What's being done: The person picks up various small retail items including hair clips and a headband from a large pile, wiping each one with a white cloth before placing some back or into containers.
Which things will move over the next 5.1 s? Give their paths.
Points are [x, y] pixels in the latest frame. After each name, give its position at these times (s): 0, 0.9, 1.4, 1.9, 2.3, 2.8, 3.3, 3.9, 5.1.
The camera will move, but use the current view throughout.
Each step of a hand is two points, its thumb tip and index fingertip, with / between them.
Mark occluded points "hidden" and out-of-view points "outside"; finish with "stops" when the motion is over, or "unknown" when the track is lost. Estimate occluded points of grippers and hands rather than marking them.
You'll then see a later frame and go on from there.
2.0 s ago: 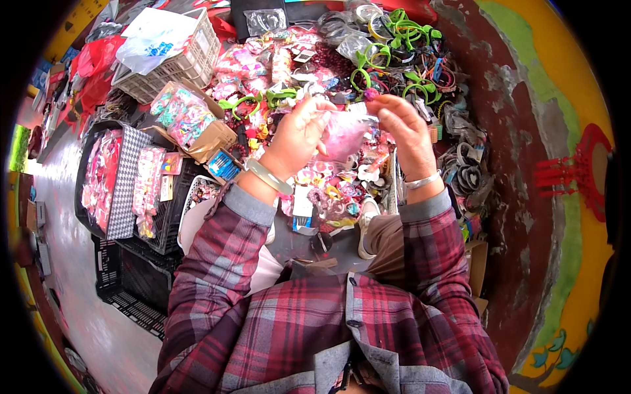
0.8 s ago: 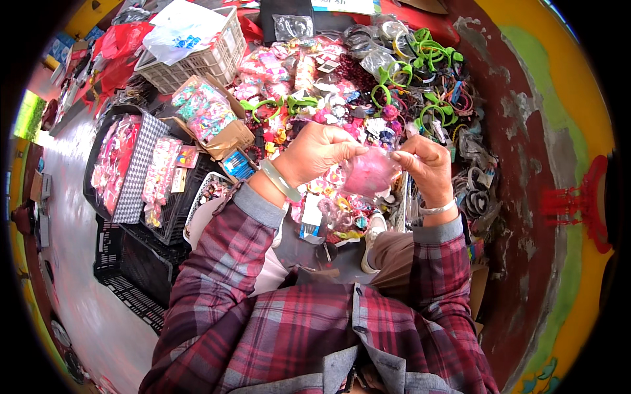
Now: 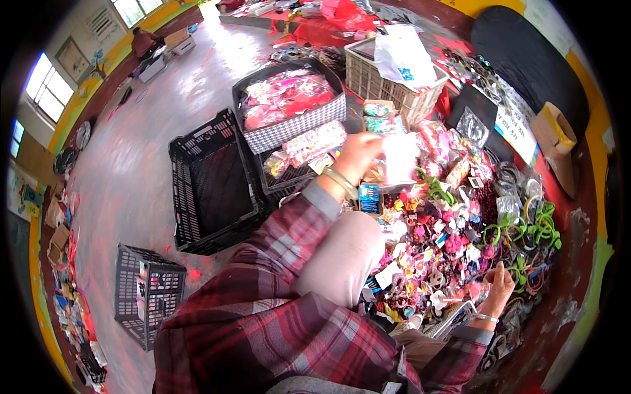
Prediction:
white card with pink checked hair clip: hidden hidden hidden hidden hidden hidden [472, 253] [492, 285] [489, 279]
left hand: [385, 142]/[387, 147] [321, 160]/[324, 161] [459, 160]/[463, 173] [372, 229]/[371, 234] [380, 244]/[382, 245] [399, 248]/[401, 246] [461, 250]/[467, 248] [475, 290]/[487, 278] [472, 229]/[471, 238]
right hand: [502, 263]/[491, 276] [471, 260]/[466, 269] [446, 310]/[448, 309] [499, 323]/[499, 321] [475, 314]/[478, 310] [471, 311]/[472, 308] [481, 299]/[480, 297] [497, 290]/[497, 282] [496, 289]/[502, 276]

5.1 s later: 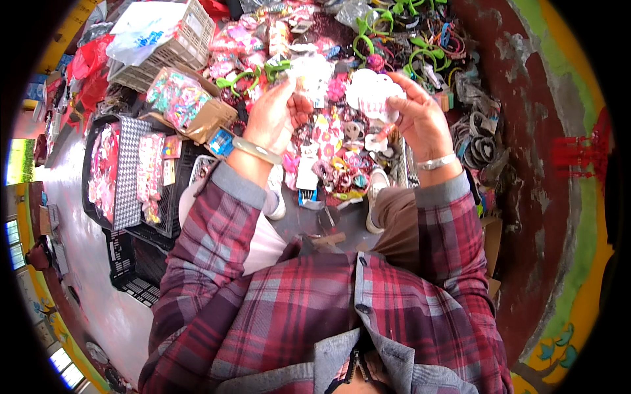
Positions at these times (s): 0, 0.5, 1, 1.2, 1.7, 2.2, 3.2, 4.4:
white card with pink checked hair clip: [373, 96] [373, 98] [355, 99] [353, 104] [351, 99] [346, 85] [347, 116] [351, 115]
left hand: [287, 79]/[300, 85] [300, 85]/[312, 87] [332, 106]/[343, 104] [331, 110]/[341, 111] [335, 111]/[345, 110] [320, 94]/[333, 94] [330, 120]/[338, 98] [332, 104]/[351, 100]
right hand: [393, 97]/[388, 78] [394, 97]/[390, 81] [361, 118]/[372, 80] [360, 126]/[363, 84] [361, 116]/[371, 86] [383, 100]/[376, 90] [389, 108]/[370, 87] [380, 112]/[372, 116]

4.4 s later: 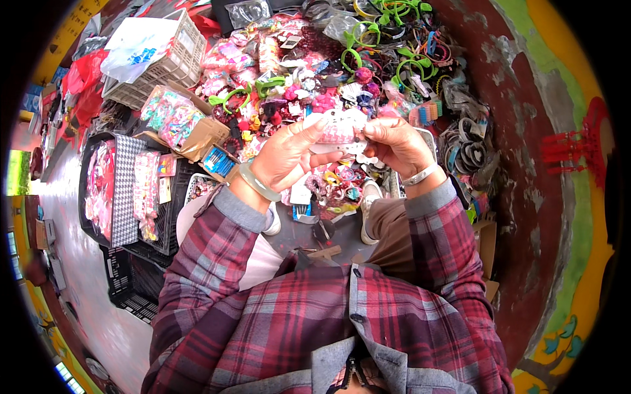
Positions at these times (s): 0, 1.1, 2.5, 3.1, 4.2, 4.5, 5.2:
white card with pink checked hair clip: [340, 131] [315, 109] hidden hidden hidden hidden hidden
large empty black plastic crate: [132, 284] [132, 284] [132, 284] [132, 284] [132, 284] [139, 314] [173, 299]
left hand: [321, 121]/[340, 116] [301, 108]/[307, 97] [225, 94]/[242, 92] [115, 190]/[124, 173] [193, 297]/[181, 298] [196, 294]/[186, 292] [234, 313]/[231, 314]
right hand: [368, 126]/[360, 131] [332, 107]/[326, 111] [435, 180]/[428, 171] [327, 209]/[333, 204] [338, 199]/[336, 188] [336, 203]/[337, 194] [327, 222]/[330, 213]

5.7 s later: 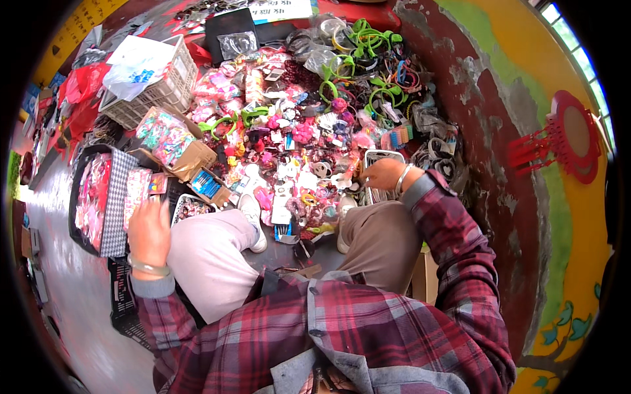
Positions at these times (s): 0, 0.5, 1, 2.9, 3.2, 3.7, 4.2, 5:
green headband with leaf ears: [385, 96] [385, 96] [385, 96] [274, 119] [263, 118] [272, 126] [252, 121] [312, 113]
thin dark beaded headband: hidden hidden hidden hidden [281, 79] [298, 108] [238, 124] [245, 124]
left hand: [163, 207]/[160, 212] [289, 173]/[289, 166] [275, 152]/[277, 144] [257, 119]/[272, 114] [213, 102]/[225, 93] [226, 103]/[244, 97] [227, 108]/[232, 98] [249, 121]/[252, 111]
right hand: [367, 186]/[366, 182] [372, 140]/[372, 138] [366, 105]/[378, 105] [276, 165]/[274, 155] [312, 111]/[315, 97] [316, 108]/[303, 111] [299, 124]/[301, 112] [326, 107]/[314, 115]

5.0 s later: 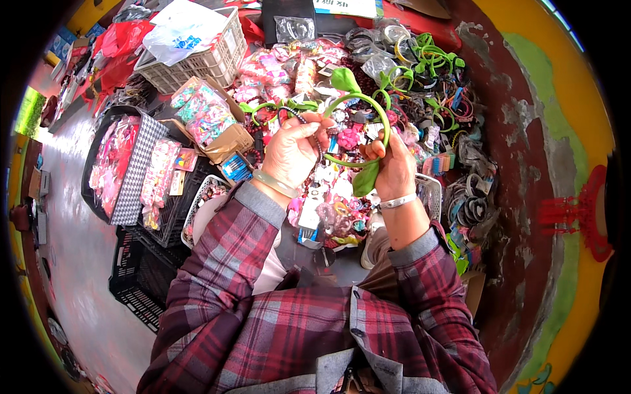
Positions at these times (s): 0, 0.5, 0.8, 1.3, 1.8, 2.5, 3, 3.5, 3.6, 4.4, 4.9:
green headband with leaf ears: [367, 123] [317, 107] [319, 124] [321, 137] [315, 149] [317, 154] [324, 158] [326, 160] [327, 159] [320, 161] [323, 167]
thin dark beaded headband: [308, 128] [317, 143] [322, 151] [328, 161] [326, 167] [331, 172] [337, 178] [339, 178] [340, 176] [333, 176] [335, 181]
open brown cardboard box: [474, 311] [474, 311] [474, 311] [455, 319] [470, 309] stops
green wet wipe pack: [456, 254] [456, 254] [456, 254] [456, 254] [444, 258] stops
left hand: [313, 126]/[319, 115] [341, 126]/[351, 126] [334, 113]/[346, 116] [339, 131]/[349, 131] [335, 139]/[344, 139] [342, 143]/[351, 145] [348, 146]/[359, 149] [346, 147]/[357, 151] [347, 147]/[358, 151] [342, 145]/[352, 149] [343, 153]/[351, 157]
right hand: [396, 131]/[382, 136] [361, 150]/[353, 137] [499, 226]/[499, 214] [459, 297]/[459, 293] [443, 261]/[443, 260] [445, 263]/[446, 258] [446, 262]/[445, 262] [453, 257]/[453, 258] [454, 256]/[455, 256] [446, 259]/[444, 260] [440, 259]/[438, 260]

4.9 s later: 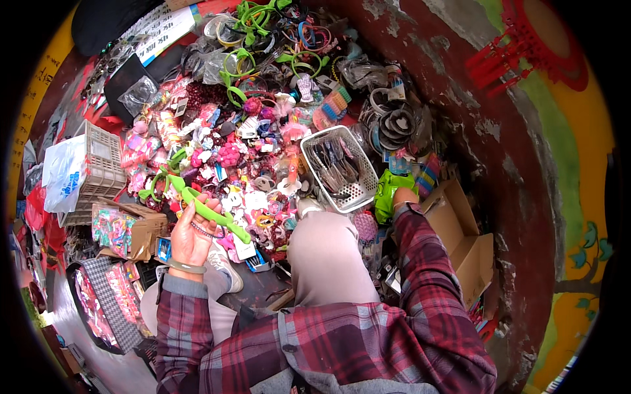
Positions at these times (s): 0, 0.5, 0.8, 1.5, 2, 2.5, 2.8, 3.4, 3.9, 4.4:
green headband with leaf ears: [207, 210] [211, 214] [212, 211] [215, 213] [216, 211] [213, 216] [212, 216] [126, 218] [130, 205] [136, 208]
thin dark beaded headband: [202, 230] [205, 231] [206, 231] [209, 231] [211, 231] [208, 236] [205, 237] [160, 224] [126, 211] [123, 206]
green wet wipe pack: [394, 195] [391, 193] [390, 193] [392, 194] [391, 194] [390, 207] [390, 207] [390, 207] hidden hidden
white wipe cloth: hidden hidden hidden hidden hidden [415, 176] [393, 163] [160, 186] [165, 213] [187, 175]
left hand: [189, 203]/[203, 196] [193, 206]/[207, 200] [195, 206]/[209, 200] [197, 205]/[212, 200] [199, 203]/[214, 198] [194, 206]/[210, 198] [194, 209]/[212, 198] [133, 211]/[138, 202] [153, 216]/[154, 204] [133, 207]/[142, 195]
right hand: [399, 192]/[398, 194] [393, 194]/[393, 196] [396, 196]/[396, 198] [394, 195]/[394, 198] [401, 192]/[405, 192] [431, 181]/[428, 180] [425, 169]/[413, 162] [180, 177]/[172, 176] [167, 189]/[167, 174] [188, 137]/[190, 141]

